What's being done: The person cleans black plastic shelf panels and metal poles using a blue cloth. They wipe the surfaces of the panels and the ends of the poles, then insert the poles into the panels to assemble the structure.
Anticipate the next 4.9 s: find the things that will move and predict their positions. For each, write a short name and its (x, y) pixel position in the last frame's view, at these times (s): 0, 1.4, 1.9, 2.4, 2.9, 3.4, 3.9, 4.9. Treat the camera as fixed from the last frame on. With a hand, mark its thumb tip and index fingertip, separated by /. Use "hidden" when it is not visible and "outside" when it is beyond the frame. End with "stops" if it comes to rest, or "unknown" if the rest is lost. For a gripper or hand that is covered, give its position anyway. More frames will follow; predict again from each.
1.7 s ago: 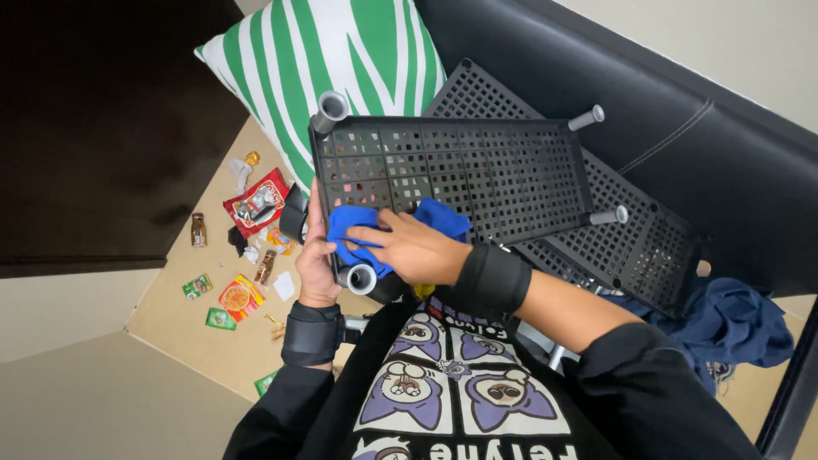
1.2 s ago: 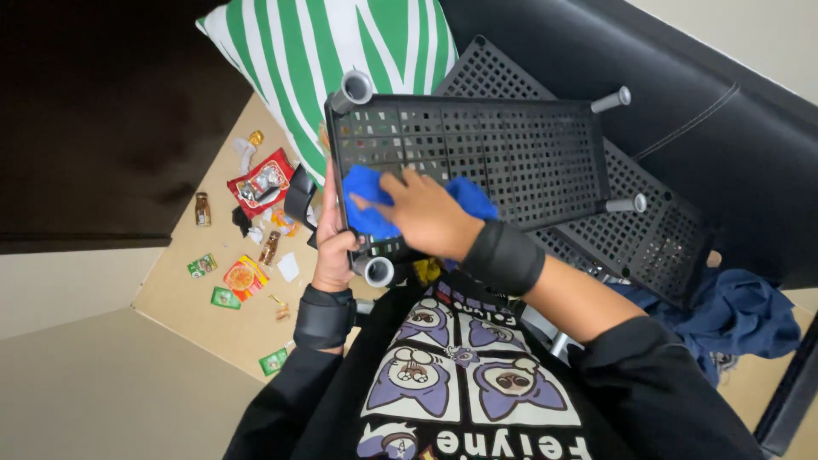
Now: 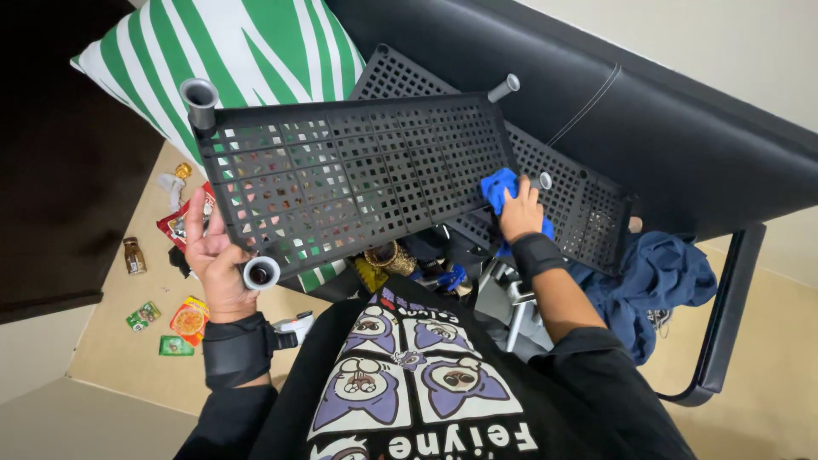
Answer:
black perforated shelf panel with short gray legs: (360, 181) (424, 186) (444, 166) (454, 159) (446, 165) (458, 155) (460, 155) (471, 164)
blue cleaning cloth: (509, 198) (515, 135) (386, 190) (367, 205) (518, 124) (431, 166) (385, 202) (394, 199)
left hand: (243, 249)/(201, 186) (295, 250)/(267, 235) (310, 244)/(287, 232) (323, 237)/(309, 226) (319, 235)/(302, 225) (328, 228)/(307, 220) (331, 229)/(315, 218) (339, 229)/(318, 223)
right hand: (505, 202)/(504, 193) (515, 180)/(510, 130) (378, 246)/(356, 194) (364, 239)/(350, 222) (505, 126)/(516, 125) (394, 176)/(404, 165) (324, 227)/(326, 200) (325, 220)/(338, 208)

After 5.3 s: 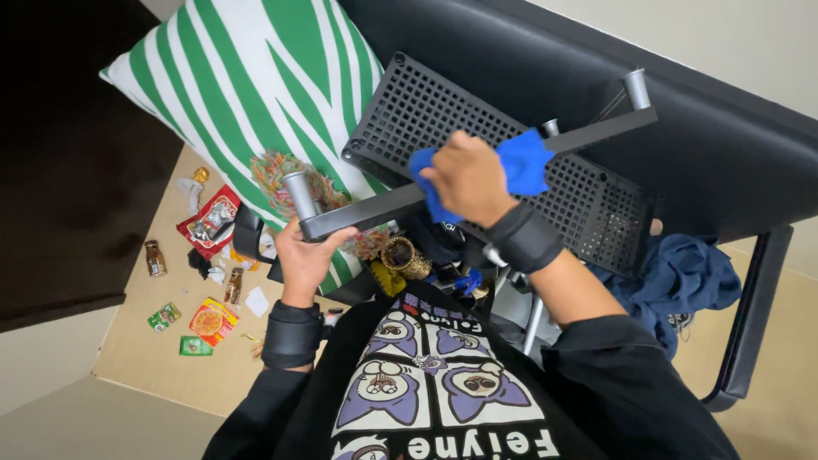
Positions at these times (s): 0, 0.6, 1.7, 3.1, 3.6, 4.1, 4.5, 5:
black perforated shelf panel with short gray legs: (479, 172) (467, 193) (476, 206) (619, 98) (620, 77) (623, 56) (655, 53) (644, 76)
blue cleaning cloth: (492, 170) (579, 156) (599, 178) hidden hidden hidden (731, 77) (806, 133)
left hand: (353, 230)/(335, 222) (341, 251)/(322, 240) (348, 260)/(332, 250) (555, 77)/(548, 35) outside outside/(571, 2) outside (574, 2)/outside
right hand: (422, 180)/(442, 177) (537, 150)/(548, 153) (628, 144)/(613, 135) unknown

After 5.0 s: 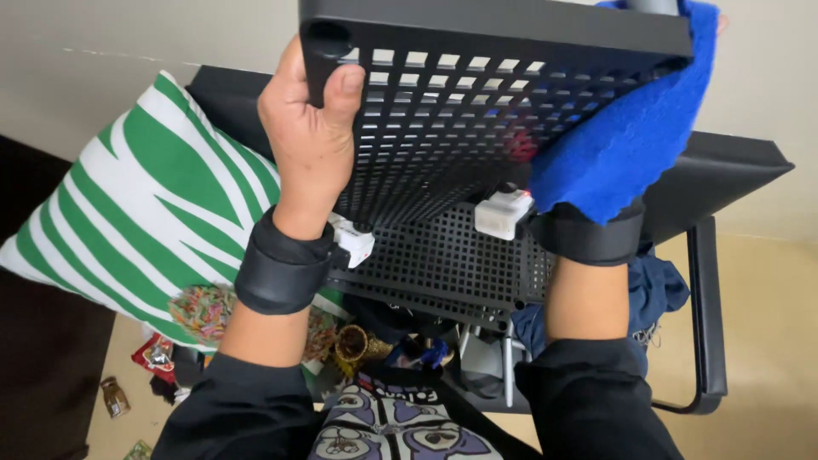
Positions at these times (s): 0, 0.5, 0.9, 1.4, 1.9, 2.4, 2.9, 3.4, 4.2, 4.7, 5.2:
black perforated shelf panel with short gray legs: (454, 121) (453, 122) (449, 130) (423, 124) (318, 178) (419, 239) (439, 252) (454, 197) (477, 216) (437, 187) (684, 344)
blue cleaning cloth: (629, 134) (501, 219) (467, 250) (455, 246) (524, 241) (653, 267) (596, 172) (680, 185) (675, 234) outside outside
left hand: (359, 77)/(348, 57) (346, 81)/(346, 66) (335, 81)/(334, 61) (291, 85)/(298, 90) (62, 183)/(96, 125) (237, 223)/(249, 219) (415, 263)/(398, 218) (391, 249)/(379, 241) (392, 249)/(382, 243) (387, 254)/(376, 254) (614, 378)/(606, 358)
right hand: (642, 85)/(601, 72) (486, 183)/(491, 154) (461, 198)/(467, 169) (468, 189)/(465, 184) (526, 199)/(513, 219) (597, 220)/(633, 245) (432, 177)/(470, 196) (504, 125)/(511, 119) (767, 244)/(761, 212) outside outside

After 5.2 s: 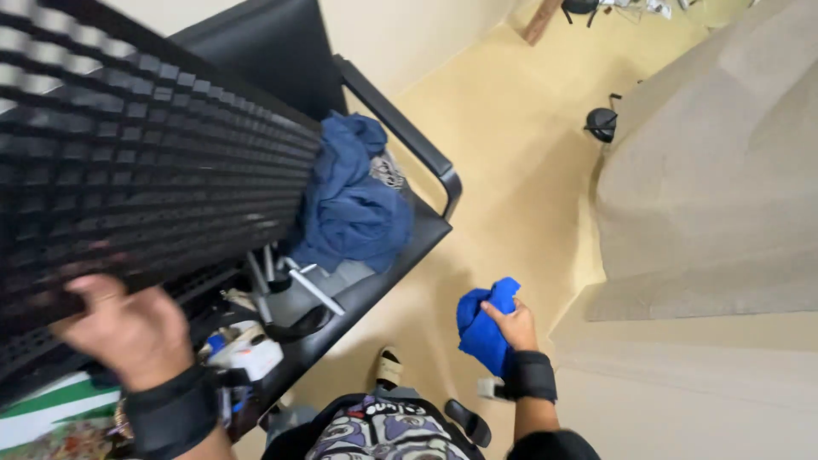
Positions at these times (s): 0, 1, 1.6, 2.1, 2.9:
black perforated shelf panel with short gray legs: (147, 172) (345, 51) (388, 25) (418, 80) (441, 136)
blue cleaning cloth: (487, 325) (537, 249) (522, 141) (520, 111) (492, 75)
left hand: (66, 266)/(74, 250) (351, 106)/(345, 103) (397, 74)/(390, 72) (417, 98)/(413, 99) (438, 154)/(441, 151)
right hand: (483, 306)/(498, 303) (535, 233)/(548, 225) (519, 129)/(525, 124) (516, 104)/(526, 102) (497, 78)/(496, 74)

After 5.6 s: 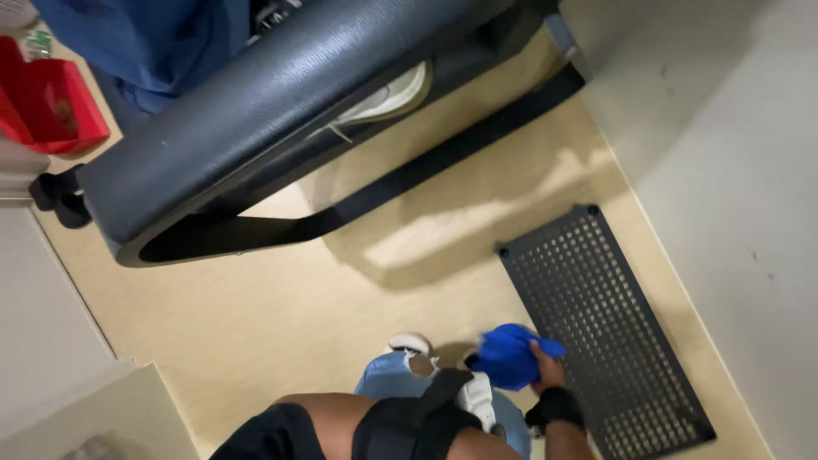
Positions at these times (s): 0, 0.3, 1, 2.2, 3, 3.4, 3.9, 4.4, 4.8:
black perforated shelf panel with short gray legs: (603, 339) (648, 353) (559, 365) outside outside outside outside outside outside
blue cleaning cloth: (514, 355) (567, 347) (538, 401) outside outside outside outside outside outside
right hand: (534, 340)/(530, 336) (605, 361)/(586, 345) (594, 404)/(572, 374) outside outside outside outside outside outside

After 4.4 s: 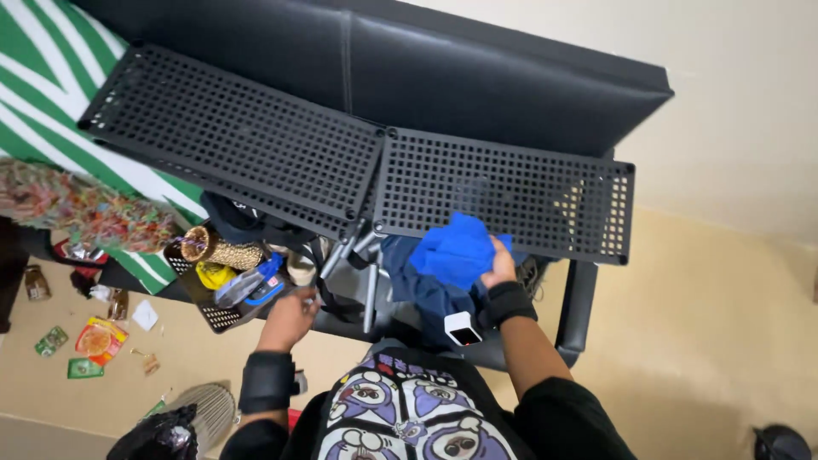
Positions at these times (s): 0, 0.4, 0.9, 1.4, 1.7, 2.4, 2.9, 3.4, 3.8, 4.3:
blue cleaning cloth: (456, 252) (466, 249) (466, 248) (461, 257) (494, 264) (586, 321) (571, 330) (569, 349) (613, 400) (612, 335)
flat black perforated shelf panel: (236, 134) (236, 134) (207, 149) (194, 162) (184, 134) (193, 150) (214, 142) (237, 130) stops
silver metal pole: (371, 299) (371, 299) (371, 299) (371, 299) (371, 299) (371, 299) (371, 299) (371, 299) (371, 299) (356, 285)
left hand: (318, 303)/(313, 293) (319, 240)/(306, 233) (297, 205)/(292, 211) (237, 224)/(223, 205) (228, 258)/(194, 223) (199, 226)/(147, 194) (261, 199)/(232, 190) (301, 221)/(300, 227) (384, 299)/(374, 288) (366, 288)/(356, 287)
right hand: (489, 235)/(473, 231) (496, 235)/(482, 228) (500, 239)/(484, 229) (490, 238)/(475, 237) (517, 230)/(503, 233) (614, 327)/(611, 300) (604, 347)/(606, 336) (600, 371)/(604, 350) (657, 424)/(670, 405) (669, 346)/(667, 342)

